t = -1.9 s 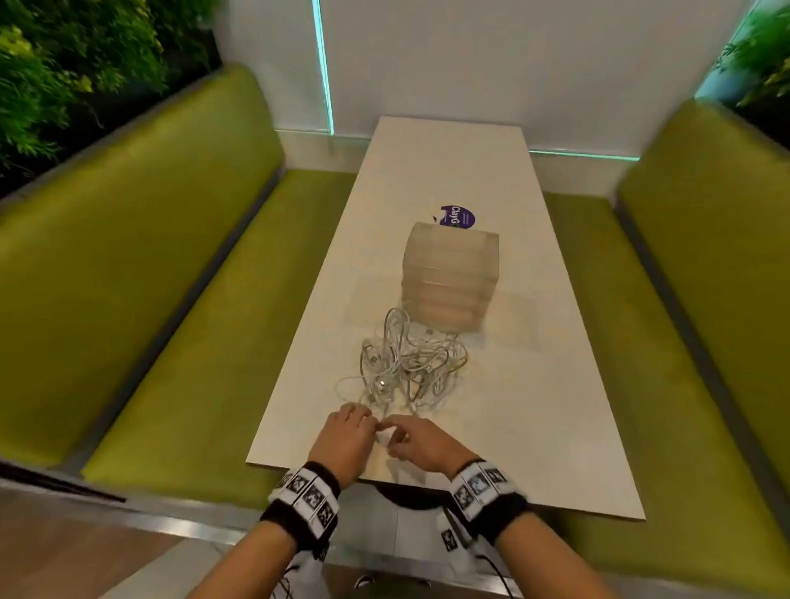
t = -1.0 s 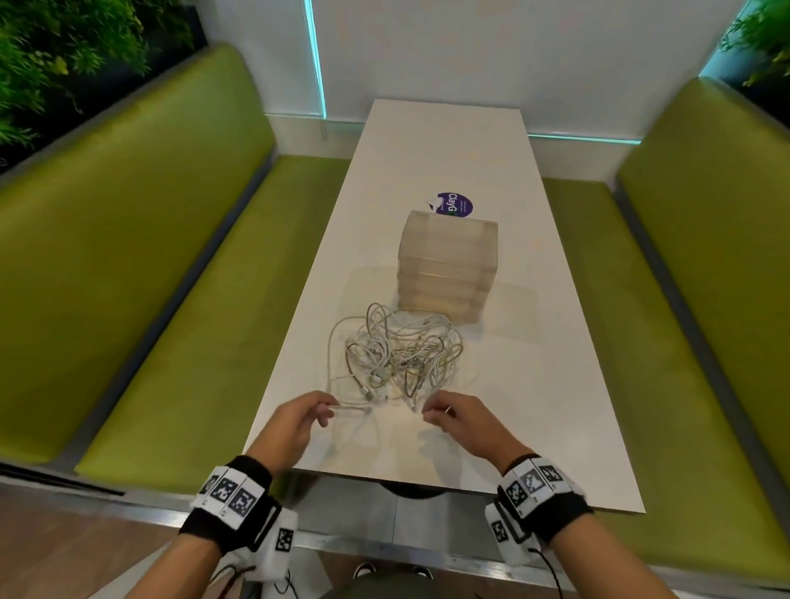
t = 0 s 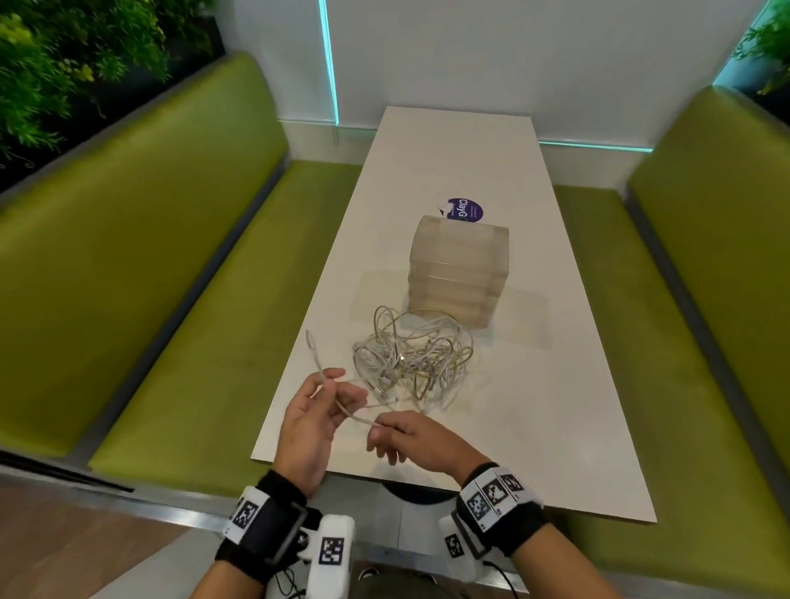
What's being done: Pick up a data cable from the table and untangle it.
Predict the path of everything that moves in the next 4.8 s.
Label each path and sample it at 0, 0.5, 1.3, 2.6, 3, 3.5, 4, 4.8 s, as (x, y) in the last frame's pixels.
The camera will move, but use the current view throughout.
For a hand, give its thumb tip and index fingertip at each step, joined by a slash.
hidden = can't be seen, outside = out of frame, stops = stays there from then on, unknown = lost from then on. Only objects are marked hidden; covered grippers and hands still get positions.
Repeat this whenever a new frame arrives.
tangle of white data cables: (413, 357) (420, 364) (427, 353) (428, 355) (437, 351) (429, 359) (428, 355) (430, 352)
white USB data cable: (336, 398) (284, 422) (355, 384) (342, 372) (389, 352) (345, 343) (405, 349) (418, 349)
left hand: (329, 381)/(344, 374) (247, 374)/(268, 379) (350, 357)/(368, 371) (344, 354)/(354, 371) (395, 335)/(407, 348) (341, 321)/(350, 331) (419, 355)/(426, 367) (429, 349)/(432, 349)
right hand: (372, 430)/(372, 445) (422, 390)/(425, 408) (398, 386)/(399, 400) (412, 360)/(407, 371) (406, 365)/(404, 376) (426, 355)/(423, 362) (424, 364)/(416, 363) (432, 364)/(419, 358)

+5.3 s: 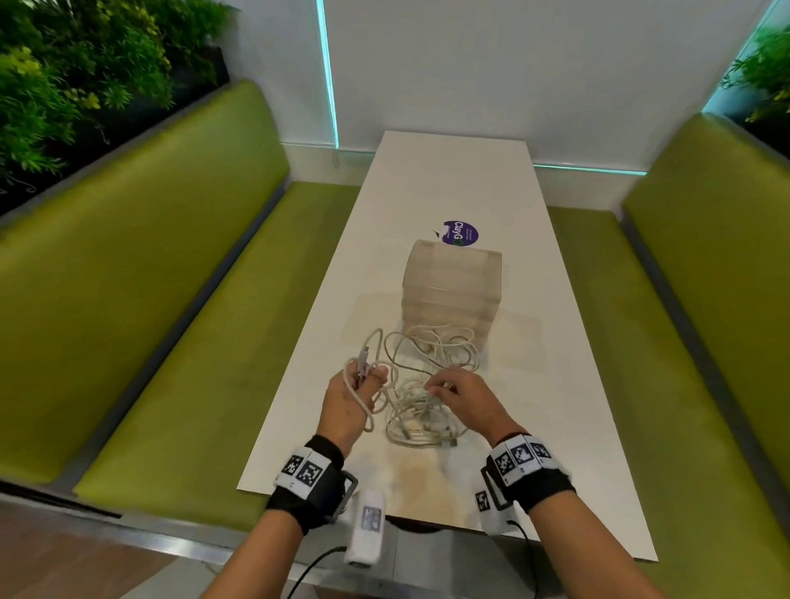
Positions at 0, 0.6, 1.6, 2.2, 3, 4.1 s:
white USB data cable: (367, 380) (370, 451) (355, 483) (355, 461) (391, 445) (400, 394)
left hand: (382, 367)/(378, 380) (382, 438)/(373, 449) (348, 416)/(363, 415) (359, 404)/(367, 409) (405, 402)/(414, 394) (417, 398)/(417, 398)
right hand: (431, 388)/(426, 389) (424, 440)/(416, 442) (405, 507)/(396, 517) (412, 461)/(411, 436) (404, 389)/(416, 402) (416, 393)/(421, 412)

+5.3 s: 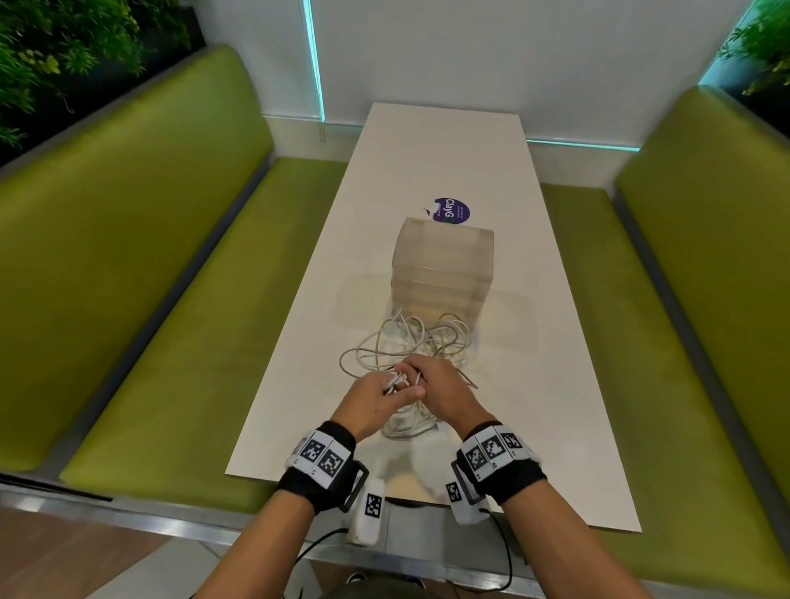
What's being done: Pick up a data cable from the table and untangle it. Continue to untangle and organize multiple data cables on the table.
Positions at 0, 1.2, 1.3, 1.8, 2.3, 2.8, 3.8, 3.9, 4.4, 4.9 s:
tangle of white data cables: (412, 358) (426, 358) (427, 357) (421, 359) (422, 361) (426, 362) (427, 365) (425, 365) (427, 370) (416, 369)
white USB data cable: (391, 385) (370, 364) (374, 365) (338, 366) (392, 369) (372, 359) (393, 355) (394, 356) (388, 353) (377, 354)
left hand: (423, 389)/(407, 402) (406, 364)/(399, 351) (404, 360)/(402, 357) (366, 344)/(369, 359) (414, 365)/(407, 376) (398, 350)/(392, 370) (419, 355)/(396, 360) (419, 359)/(400, 361) (409, 358)/(395, 368) (404, 349)/(392, 362)
right hand: (405, 375)/(401, 383) (408, 372)/(390, 373) (404, 377)/(397, 384) (407, 355)/(393, 350) (403, 357)/(392, 355) (421, 361)/(416, 352) (426, 359)/(409, 353) (424, 360)/(407, 355) (422, 360)/(416, 355) (408, 353)/(404, 352)

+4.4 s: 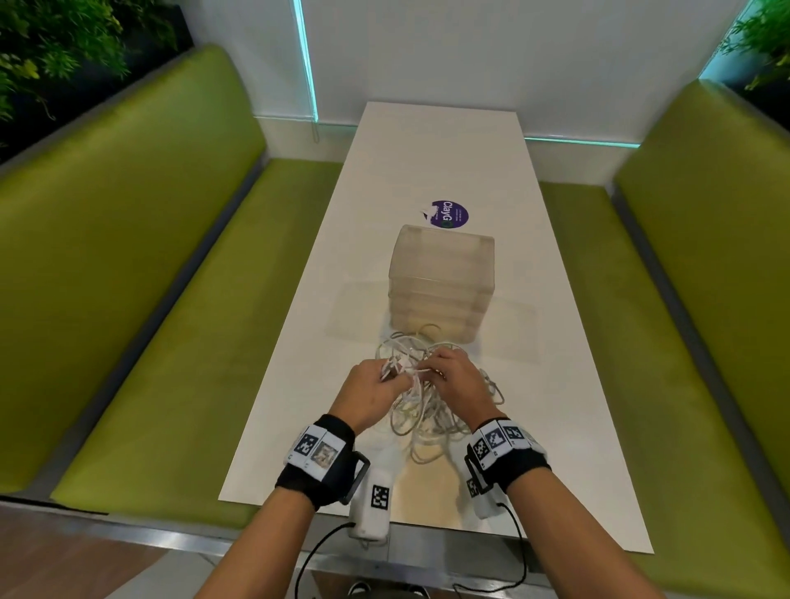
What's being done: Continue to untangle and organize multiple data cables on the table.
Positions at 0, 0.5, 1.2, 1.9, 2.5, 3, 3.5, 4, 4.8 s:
tangle of white data cables: (427, 389) (416, 388) (411, 382) (413, 379) (416, 380) (425, 383) stops
white USB data cable: (386, 373) (374, 373) (352, 363) (349, 362) (345, 358) (389, 435) (368, 463) (378, 479) (342, 464)
left hand: (409, 377)/(393, 389) (403, 368)/(391, 382) (380, 349)/(369, 372) (380, 345)/(372, 368) (376, 342)/(372, 358) (428, 447)/(406, 453) (389, 421)/(404, 439) (399, 429)/(418, 424) (350, 395)/(369, 409)
right hand: (422, 375)/(416, 370) (407, 369)/(402, 367) (408, 365)/(406, 360) (419, 365)/(419, 354) (436, 365)/(426, 367) (404, 432)/(388, 374) (405, 462)/(396, 420) (395, 464)/(393, 412) (388, 561)/(377, 525)

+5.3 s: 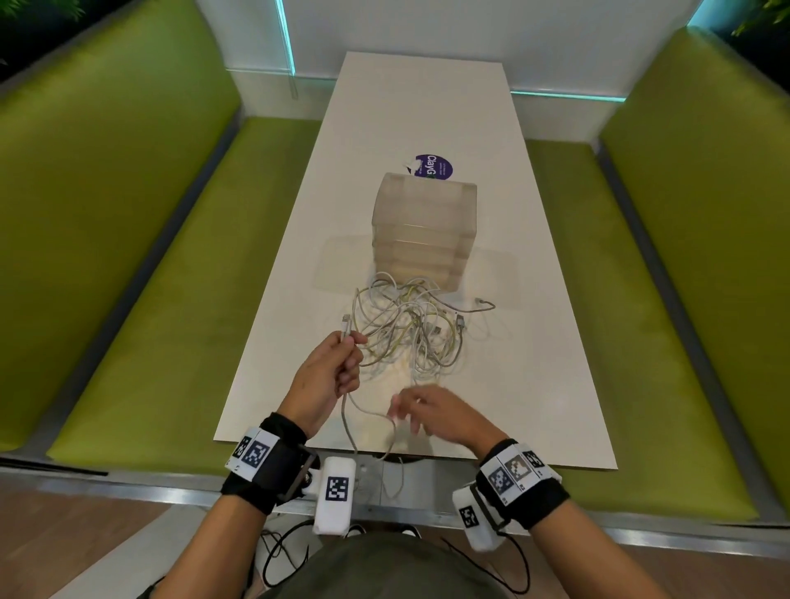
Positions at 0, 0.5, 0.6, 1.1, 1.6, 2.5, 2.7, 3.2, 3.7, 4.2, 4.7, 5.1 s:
tangle of white data cables: (409, 322) (410, 323) (407, 324) (409, 309) (406, 307) (410, 310) (407, 317) (397, 315) (400, 318) (395, 320) (392, 320) (389, 328)
white USB data cable: (344, 395) (348, 384) (351, 382) (379, 364) (366, 364) (356, 332) (339, 336) (343, 325) (330, 326) (353, 304) (349, 301) (332, 297)
left hand: (349, 338)/(363, 343) (356, 339)/(370, 349) (360, 335)/(373, 343) (383, 316)/(397, 317) (365, 314)/(378, 320) (373, 309)/(379, 317) (349, 296)/(353, 308) (361, 308)/(359, 321) (342, 288)/(343, 298) (372, 290)/(367, 313) (368, 288)/(363, 307) (354, 279)/(343, 302)
right hand: (389, 400)/(391, 417) (456, 341)/(462, 339) (447, 344)/(454, 342) (400, 347)/(393, 352) (378, 361)/(385, 375) (384, 308)/(385, 331) (380, 323)/(385, 339) (377, 321)/(378, 331) (368, 316)/(376, 320) (390, 300)/(377, 303) (382, 295)/(382, 297) (409, 293)/(391, 281)

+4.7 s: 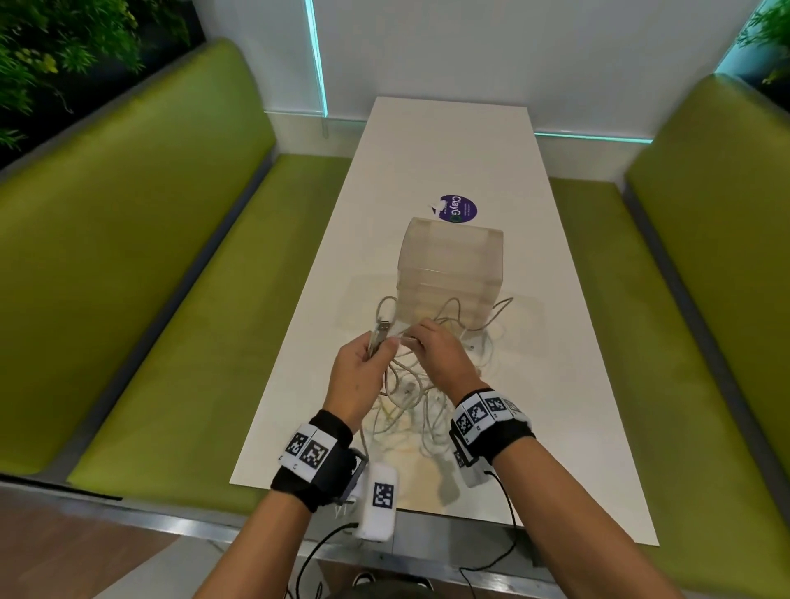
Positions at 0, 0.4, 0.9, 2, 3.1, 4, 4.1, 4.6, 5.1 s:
tangle of white data cables: (420, 383) (416, 392) (439, 397) (428, 413) stops
white USB data cable: (374, 352) (356, 345) (413, 337) (316, 342) (368, 397) (339, 412) (340, 411) (343, 412) (352, 415)
left hand: (392, 339)/(388, 360) (379, 328)/(367, 351) (424, 336)/(417, 354) (330, 308)/(332, 327) (405, 394)/(398, 370) (353, 360)/(364, 362) (353, 359)/(365, 362) (351, 357)/(365, 363) (367, 370)/(373, 371)
right hand: (405, 341)/(405, 342) (433, 339)/(414, 326) (428, 338)/(422, 305) (465, 338)/(463, 337) (421, 387)/(419, 381) (429, 514)/(407, 502) (433, 493)/(415, 488) (418, 523)/(414, 508) (460, 412)/(474, 409)

